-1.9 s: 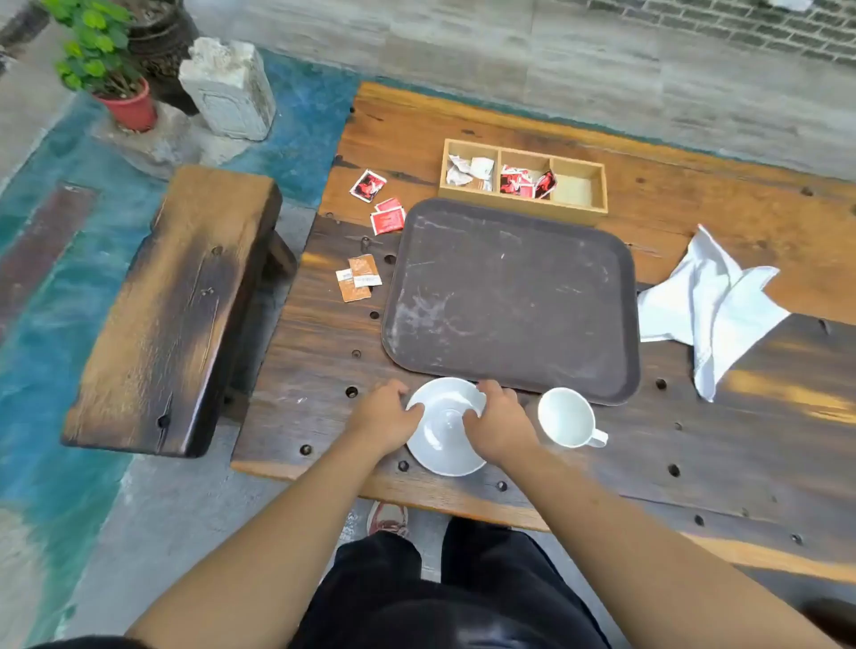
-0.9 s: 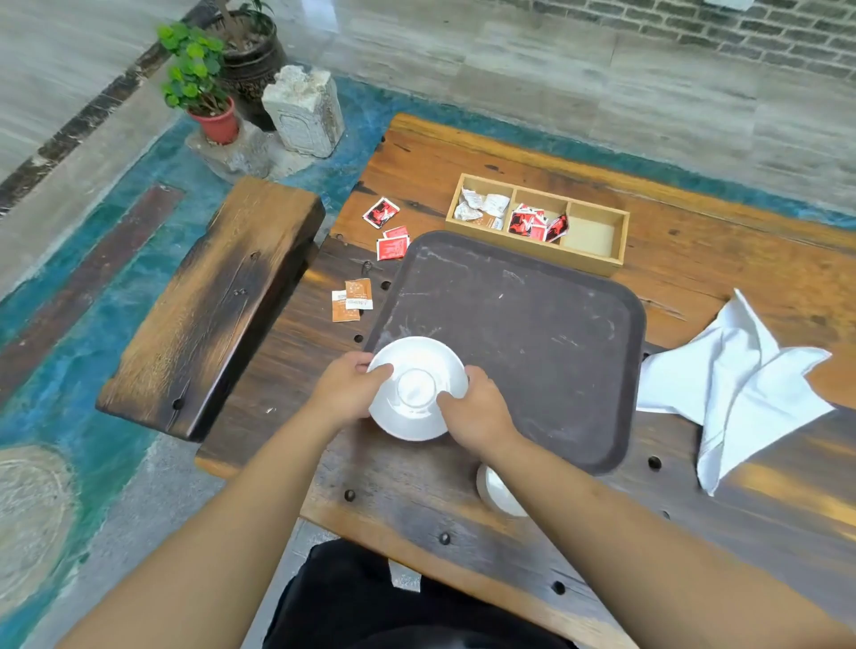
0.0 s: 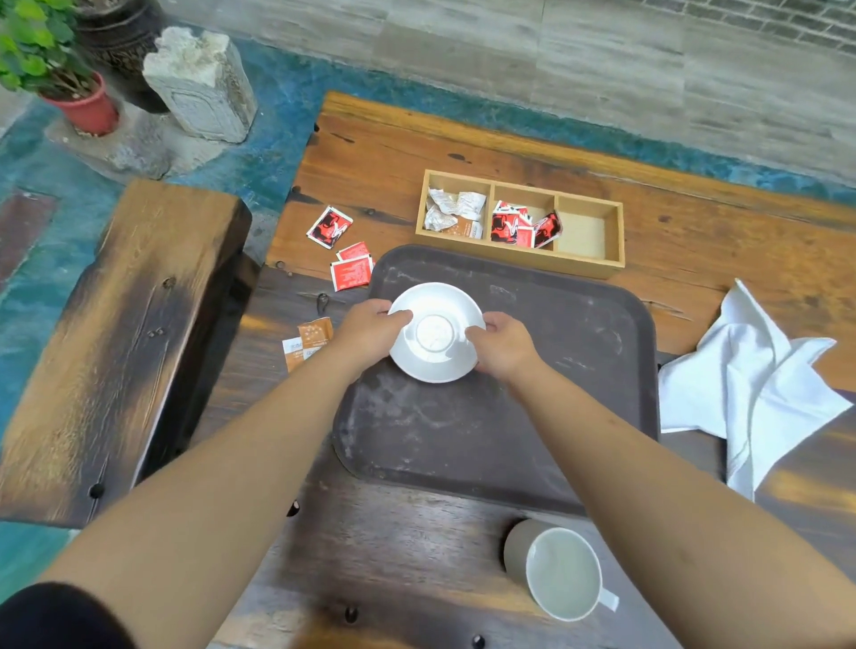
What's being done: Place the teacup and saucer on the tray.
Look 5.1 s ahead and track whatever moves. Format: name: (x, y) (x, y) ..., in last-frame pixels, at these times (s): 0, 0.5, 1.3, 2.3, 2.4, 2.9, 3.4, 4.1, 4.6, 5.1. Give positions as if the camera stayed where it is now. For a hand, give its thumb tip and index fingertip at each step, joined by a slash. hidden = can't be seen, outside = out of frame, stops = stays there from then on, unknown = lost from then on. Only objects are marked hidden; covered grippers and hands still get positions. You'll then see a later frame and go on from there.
white teacup: (555, 569) (555, 569) (555, 569) (554, 559) (553, 548) (488, 387) (441, 305) stops
left hand: (409, 309)/(402, 308) (404, 295)/(394, 294) (454, 428)/(450, 393) (465, 480)/(457, 428) (455, 474)/(445, 420) (423, 458)/(414, 399) (422, 441)/(415, 400) (419, 441)/(414, 396) (415, 413)/(406, 381) (431, 332)/(406, 265)
right hand: (472, 332)/(467, 327) (468, 316)/(461, 309) (543, 432)/(538, 426) (599, 586)/(595, 606) (598, 575)/(598, 598) (524, 410)/(517, 423) (470, 324)/(468, 340) (460, 319)/(462, 335) (465, 314)/(463, 329) (452, 335)/(466, 293)

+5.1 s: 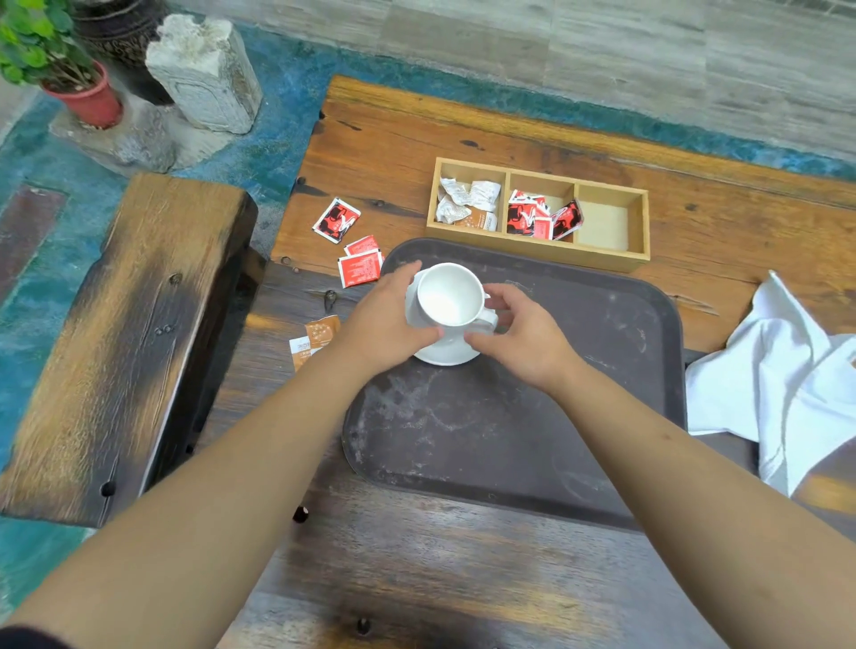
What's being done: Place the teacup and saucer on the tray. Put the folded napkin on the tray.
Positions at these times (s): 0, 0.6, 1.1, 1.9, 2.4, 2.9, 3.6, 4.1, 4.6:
white cloth napkin: (781, 379) (781, 379) (781, 379) (781, 379) (781, 379) (781, 379) (767, 381) (803, 386) (724, 424)
left hand: (444, 332)/(417, 260) (460, 330)/(438, 265) (450, 340)/(434, 270) (444, 335)/(430, 275) (430, 336)/(413, 317) (632, 412)/(617, 397) (720, 436)/(731, 417) (768, 416)/(762, 410) (701, 383)/(710, 383)
right hand: (467, 334)/(481, 290) (450, 329)/(467, 280) (464, 343)/(480, 283) (459, 334)/(470, 279) (494, 337)/(498, 308) (685, 416)/(686, 406) (799, 500)/(803, 479) outside outside

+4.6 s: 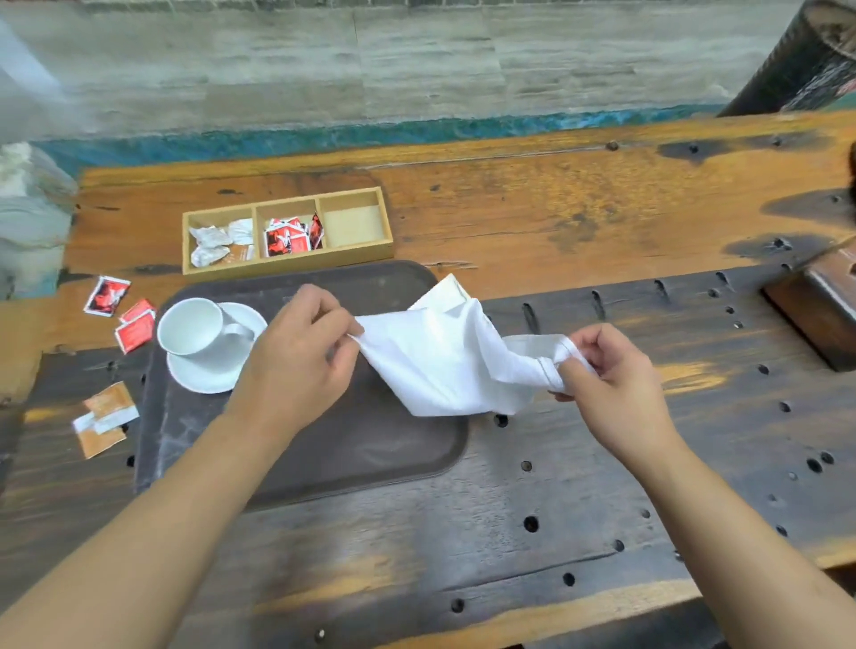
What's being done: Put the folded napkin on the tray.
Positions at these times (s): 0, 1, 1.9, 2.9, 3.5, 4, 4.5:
white cloth napkin: (448, 356) (344, 469) (313, 424) (309, 411) (296, 422) (283, 420) (308, 304)
left hand: (335, 331)/(349, 328) (308, 383)/(339, 351) (214, 311)/(201, 323) (258, 309)/(251, 323) (227, 326)/(258, 314) (238, 370)/(183, 306) (122, 284)/(138, 237)
right hand: (565, 359)/(560, 356) (422, 472)/(436, 457) (460, 363)/(469, 378) (320, 334)/(315, 318) (236, 345)/(254, 345) (209, 330)/(218, 334) outside

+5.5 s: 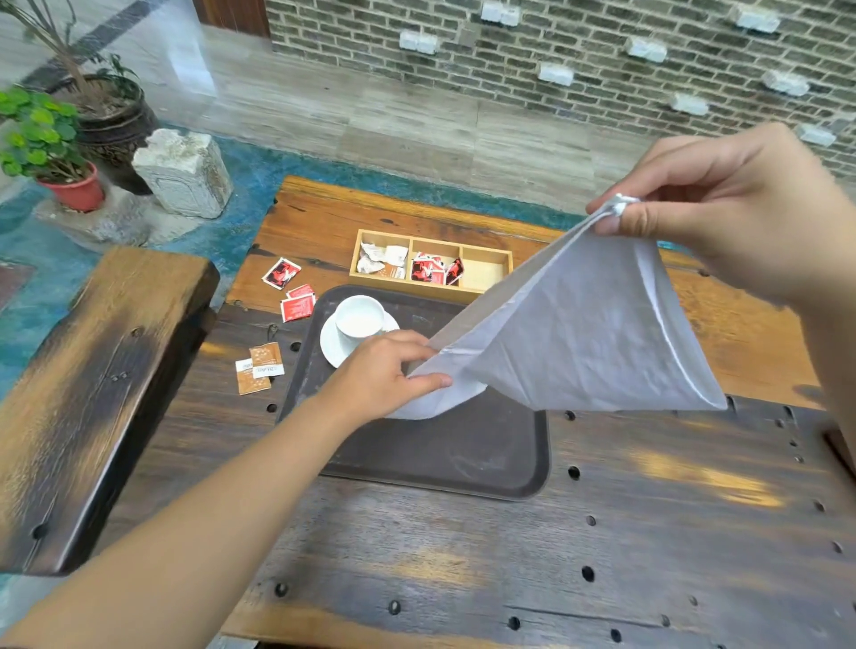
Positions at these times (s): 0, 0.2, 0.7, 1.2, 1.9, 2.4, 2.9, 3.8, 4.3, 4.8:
white cloth napkin: (575, 335) (548, 346) (529, 335) (510, 340) (467, 451) (467, 452) (461, 452) (464, 449) (473, 442) (460, 446)
left hand: (449, 378)/(443, 362) (419, 375)/(391, 372) (367, 356)/(363, 350) (326, 312)/(331, 317) (360, 457)/(329, 450) (363, 495)/(364, 493) (337, 442)/(323, 454) (374, 401)/(366, 403) (440, 391)/(426, 398) (484, 399)/(474, 379)
right hand: (604, 229)/(600, 211) (644, 238)/(638, 225) (695, 254)/(691, 237) (714, 265)/(699, 273) (563, 401)/(561, 413) (555, 417)/(557, 425) (555, 420)/(554, 426) (560, 417)/(557, 429) (524, 389)/(524, 412) (488, 389)/(460, 394)

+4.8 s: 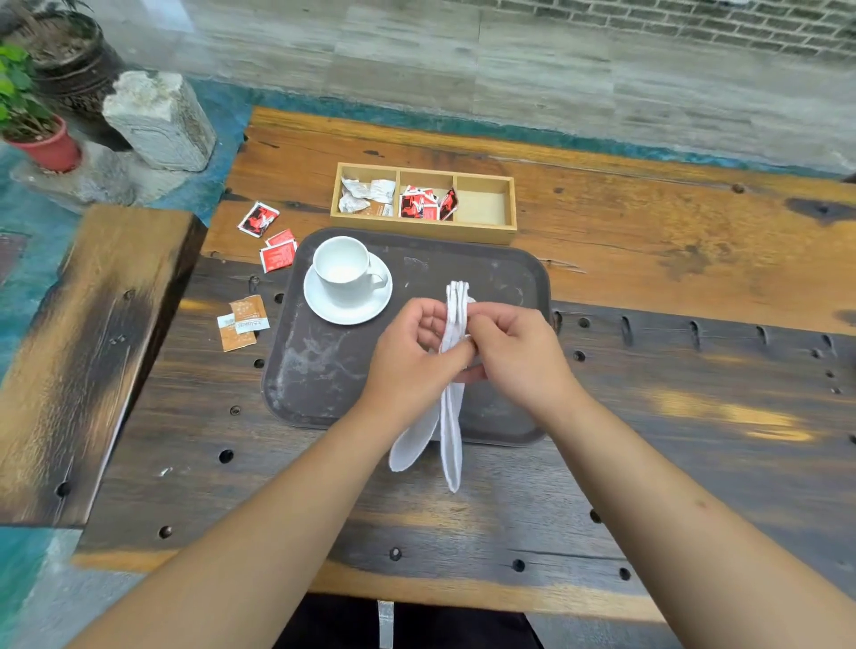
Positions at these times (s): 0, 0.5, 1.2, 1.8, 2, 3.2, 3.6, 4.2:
white cloth napkin: (447, 395) (427, 326) (426, 363) (418, 361) (420, 375) (416, 383) (460, 330) (478, 298)
left hand: (471, 342)/(460, 320) (401, 338)/(410, 314) (357, 324)/(368, 314) (359, 336)/(362, 330) (358, 380)/(361, 377) (365, 372)/(356, 369) (409, 308)/(411, 300) (417, 285)/(421, 266)
right hand: (477, 330)/(446, 337) (468, 277)/(481, 281) (499, 322)/(505, 326) (483, 340)/(479, 339) (491, 371)/(483, 367) (462, 372)/(470, 371) (506, 328)/(514, 325) (513, 286)/(523, 284)

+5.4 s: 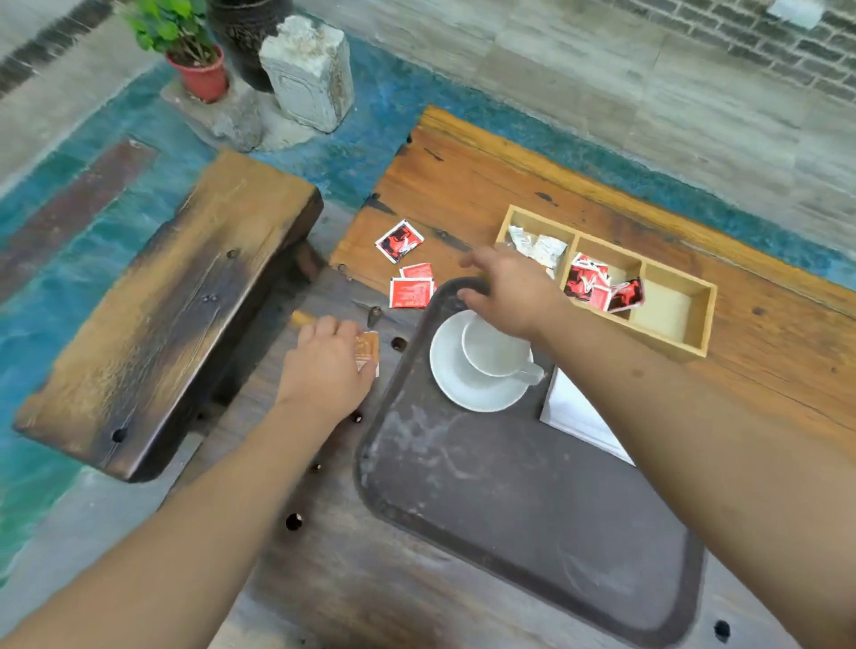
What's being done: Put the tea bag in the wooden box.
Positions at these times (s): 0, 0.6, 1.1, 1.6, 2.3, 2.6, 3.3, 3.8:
orange and white tea bags: (364, 351) (366, 347) (368, 355) (377, 365) (362, 352) (385, 318) (546, 255) (546, 266)
red tea bags: (408, 276) (403, 276) (405, 277) (409, 282) (385, 288) (420, 256) (608, 283) (588, 279)
left hand: (370, 360)/(355, 337) (373, 355)/(347, 324) (364, 371)/(353, 337) (376, 355)/(362, 348) (356, 337)/(349, 334) (381, 305)/(371, 311) (557, 244)/(550, 223) (549, 252)/(544, 237)
right hand: (462, 293)/(463, 265) (417, 312)/(384, 242) (421, 304)/(396, 246) (414, 303)/(410, 264) (400, 285)/(388, 276) (429, 262)/(423, 251) (611, 283)/(616, 271) (605, 280)/(606, 263)

